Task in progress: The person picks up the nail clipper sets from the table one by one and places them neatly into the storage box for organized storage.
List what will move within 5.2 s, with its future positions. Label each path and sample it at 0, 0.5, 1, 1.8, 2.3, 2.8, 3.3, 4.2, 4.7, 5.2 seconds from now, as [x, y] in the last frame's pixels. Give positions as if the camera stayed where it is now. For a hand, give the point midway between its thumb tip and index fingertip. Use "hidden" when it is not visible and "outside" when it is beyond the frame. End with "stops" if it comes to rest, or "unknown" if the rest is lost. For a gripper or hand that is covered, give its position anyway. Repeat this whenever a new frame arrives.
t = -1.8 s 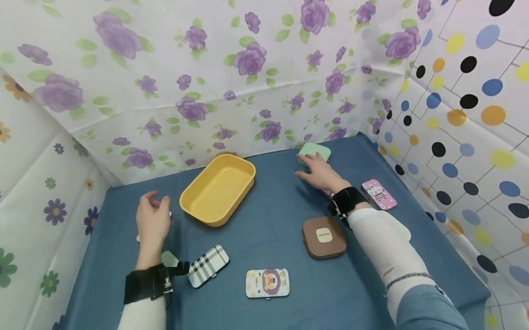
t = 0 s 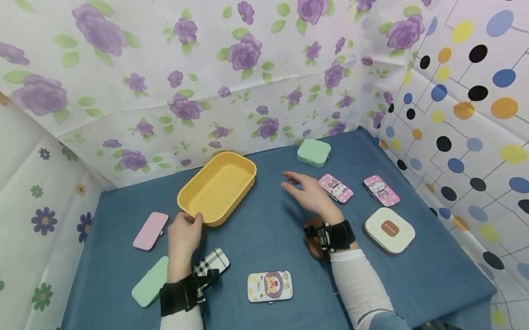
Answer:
yellow storage box: [217, 188] [232, 191] [250, 194] [259, 196] stops
left hand: [196, 216] [200, 209] [213, 205] [223, 205] [216, 200] stops
right hand: [279, 179] [280, 182] [291, 195] [297, 191] [313, 157] [308, 149] [309, 148] [312, 151] [312, 153] [316, 153]

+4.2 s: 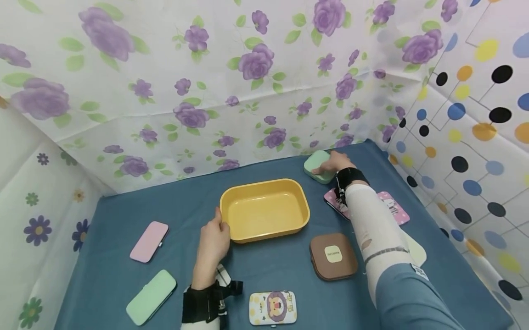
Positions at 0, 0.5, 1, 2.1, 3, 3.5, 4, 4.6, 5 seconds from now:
square mint green nail clipper case: [320, 166] [320, 166] [322, 169] [322, 170] [324, 173] [325, 174] [314, 174] [297, 183] [279, 188]
right hand: [318, 162] [319, 163] [323, 164] [320, 164] [323, 167] [324, 167] [315, 167] [299, 175] [283, 180]

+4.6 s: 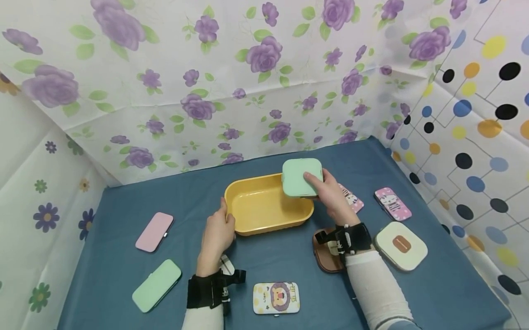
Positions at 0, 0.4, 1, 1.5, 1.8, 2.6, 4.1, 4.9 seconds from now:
square mint green nail clipper case: [302, 177] [284, 182] [263, 192] [259, 198] [254, 200] [250, 204] [248, 208] [248, 210]
right hand: [304, 170] [287, 174] [266, 180] [265, 183] [261, 184] [255, 189] [254, 194] [256, 199]

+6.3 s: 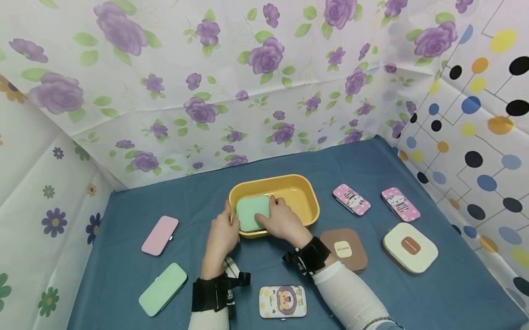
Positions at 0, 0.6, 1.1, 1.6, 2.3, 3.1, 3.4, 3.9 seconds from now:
right hand: [261, 203] [262, 203] [267, 202] [290, 199] [346, 203] [392, 225] [393, 231] [395, 233]

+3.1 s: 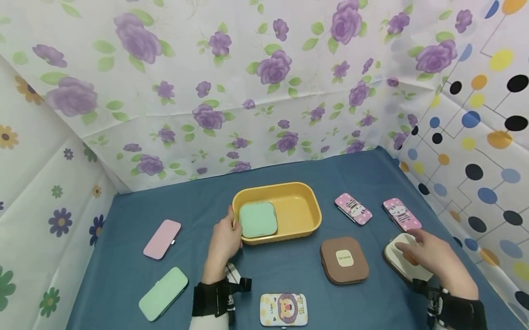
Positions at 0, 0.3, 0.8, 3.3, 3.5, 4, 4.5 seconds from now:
right hand: [394, 234] [395, 241] [397, 242] stops

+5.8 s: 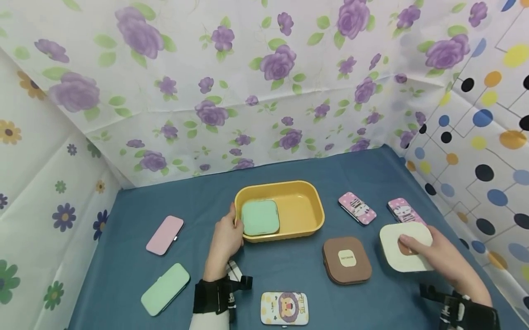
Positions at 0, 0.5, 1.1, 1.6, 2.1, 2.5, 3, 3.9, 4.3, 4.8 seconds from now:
cream nail clipper case with brown label: [407, 247] [408, 232] [399, 218] [382, 209] [354, 205] [333, 208] [321, 205] [304, 205] [300, 207] [298, 210]
right hand: [400, 231] [399, 220] [393, 209] [378, 199] [352, 192] [330, 191] [318, 188] [302, 188] [297, 190] [293, 192]

